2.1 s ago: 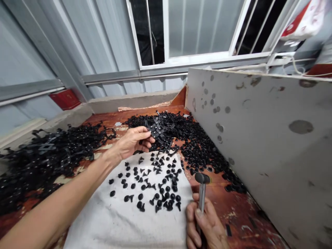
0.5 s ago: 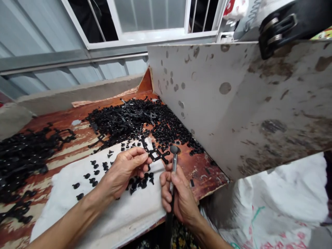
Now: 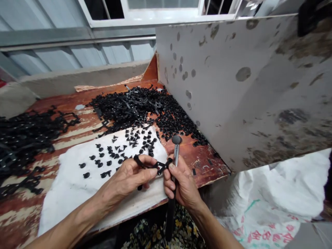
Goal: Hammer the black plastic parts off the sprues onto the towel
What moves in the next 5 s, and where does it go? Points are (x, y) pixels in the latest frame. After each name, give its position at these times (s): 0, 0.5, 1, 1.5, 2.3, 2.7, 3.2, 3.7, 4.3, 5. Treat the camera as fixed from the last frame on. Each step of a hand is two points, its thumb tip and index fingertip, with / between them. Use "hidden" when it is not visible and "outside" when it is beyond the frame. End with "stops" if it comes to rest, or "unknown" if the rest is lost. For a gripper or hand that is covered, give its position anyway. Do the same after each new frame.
small mallet with yellow and black head: (175, 165) (168, 173) (163, 171) (163, 168) (162, 166) (163, 164) (163, 165) (162, 164) (138, 170) (84, 173)
black plastic sprue: (154, 167) (136, 176) (72, 190) (65, 190) (65, 189) (68, 187) stops
left hand: (159, 168)/(157, 166) (141, 170)/(135, 171) (82, 183)/(68, 183) (75, 184)/(61, 186) (74, 182)/(61, 186) (74, 182)/(61, 187) (72, 182)/(61, 186) (72, 182)/(60, 186) (73, 181)/(59, 186) (74, 180)/(60, 182)
right hand: (169, 162)/(170, 162) (162, 166)/(164, 162) (156, 169)/(160, 164) (154, 169)/(159, 163) (154, 170)/(159, 164) (155, 169)/(159, 164) (154, 169)/(159, 164) (153, 170)/(159, 164) (138, 185)/(133, 167) (107, 178)/(78, 171)

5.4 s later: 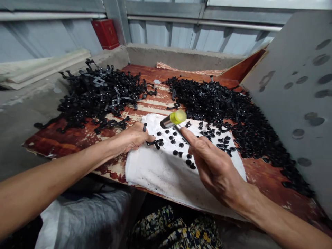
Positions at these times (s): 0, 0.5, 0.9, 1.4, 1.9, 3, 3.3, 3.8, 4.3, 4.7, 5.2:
small mallet with yellow and black head: (182, 133) (179, 136) (170, 141) (205, 150) (205, 151) (168, 129) (167, 130) (166, 130) (195, 131) (207, 136) (208, 137)
black plastic sprue: (153, 142) (153, 143) (152, 143) (153, 144) (154, 144) (152, 143) (152, 144) (152, 144) (152, 128) (158, 126) (159, 127)
left hand: (158, 141)/(151, 135) (156, 141)/(149, 138) (156, 141)/(149, 138) (160, 136)/(155, 141) (159, 134)/(154, 142) (155, 135)/(148, 141) (154, 136)/(148, 142) (155, 136)/(148, 143) (160, 128)/(152, 125) (162, 123)/(160, 122) (161, 125)/(160, 124)
right hand: (193, 155)/(175, 130) (191, 156)/(171, 134) (189, 158)/(170, 139) (209, 158)/(197, 139) (211, 160)/(199, 140) (184, 143)/(167, 124) (184, 144)/(167, 124) (182, 145)/(165, 128) (198, 136)/(188, 117) (208, 143)/(201, 123) (209, 144)/(202, 125)

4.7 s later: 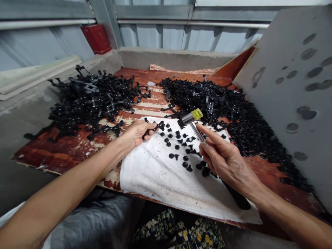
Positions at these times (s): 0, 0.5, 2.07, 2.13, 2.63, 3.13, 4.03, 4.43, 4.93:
small mallet with yellow and black head: (201, 138) (203, 138) (171, 130) (171, 130) (170, 128) (190, 154) (212, 177) (221, 183) (221, 183)
black plastic sprue: (153, 129) (153, 131) (154, 129) (154, 129) (153, 129) (172, 181) (163, 171) (165, 169) (166, 170)
left hand: (157, 126)/(154, 125) (156, 128)/(155, 128) (156, 127)/(154, 125) (156, 127)/(154, 125) (155, 125)/(153, 123) (182, 173)/(175, 177) (171, 164)/(164, 172) (176, 165)/(166, 170) (179, 165)/(166, 169)
right hand: (203, 144)/(195, 124) (204, 146)/(196, 126) (189, 143)/(171, 126) (188, 142)/(172, 124) (186, 140)/(170, 124) (181, 159)/(178, 153) (208, 180)/(200, 173) (220, 186)/(212, 178) (218, 185)/(210, 178)

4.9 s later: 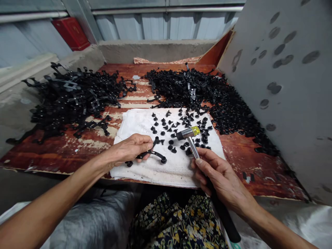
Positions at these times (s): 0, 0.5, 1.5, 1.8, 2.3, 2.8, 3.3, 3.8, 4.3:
small mallet with yellow and black head: (197, 156) (196, 156) (166, 137) (167, 137) (169, 138) (228, 143) (231, 141) (239, 142) (239, 142)
black plastic sprue: hidden hidden hidden hidden hidden hidden hidden (182, 56) (171, 80)
left hand: (160, 146)/(150, 152) (158, 146)/(149, 152) (156, 148)/(142, 152) (158, 148)/(143, 153) (157, 147)/(143, 153) (119, 64)/(114, 74) (191, 81)/(192, 80) (182, 38)/(183, 46) (174, 67)/(174, 68)
right hand: (193, 157)/(190, 155) (194, 157)/(190, 155) (185, 151)/(165, 132) (185, 151)/(166, 131) (186, 150)/(168, 133) (231, 140)/(225, 132) (234, 138)/(227, 131) (239, 140)/(228, 140) (243, 142)/(227, 138)

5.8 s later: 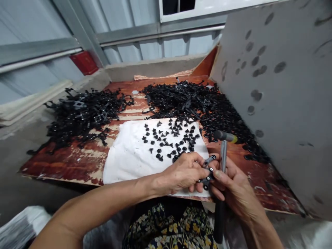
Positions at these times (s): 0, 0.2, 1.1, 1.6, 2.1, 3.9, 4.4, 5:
small mallet with yellow and black head: (223, 169) (220, 168) (216, 162) (216, 161) (216, 161) (188, 148) (148, 134) (145, 134)
black plastic sprue: (208, 172) (188, 161) (131, 138) stops
left hand: (213, 172)/(209, 171) (195, 161)/(187, 160) (138, 136)/(134, 133) (137, 137)/(135, 134) stops
right hand: (213, 169)/(212, 158) (215, 168)/(210, 157) (212, 160)/(207, 157) (212, 161)/(207, 157) (213, 161)/(206, 158) (186, 158)/(184, 138) (164, 146)/(147, 132) (162, 146)/(147, 130)

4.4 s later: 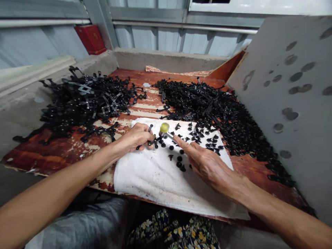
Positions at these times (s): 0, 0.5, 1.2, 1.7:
small mallet with yellow and black head: (174, 138) (172, 139) (197, 140) hidden
right hand: (192, 156)/(172, 137) (192, 156)/(175, 134) (199, 152)/(186, 130) unknown

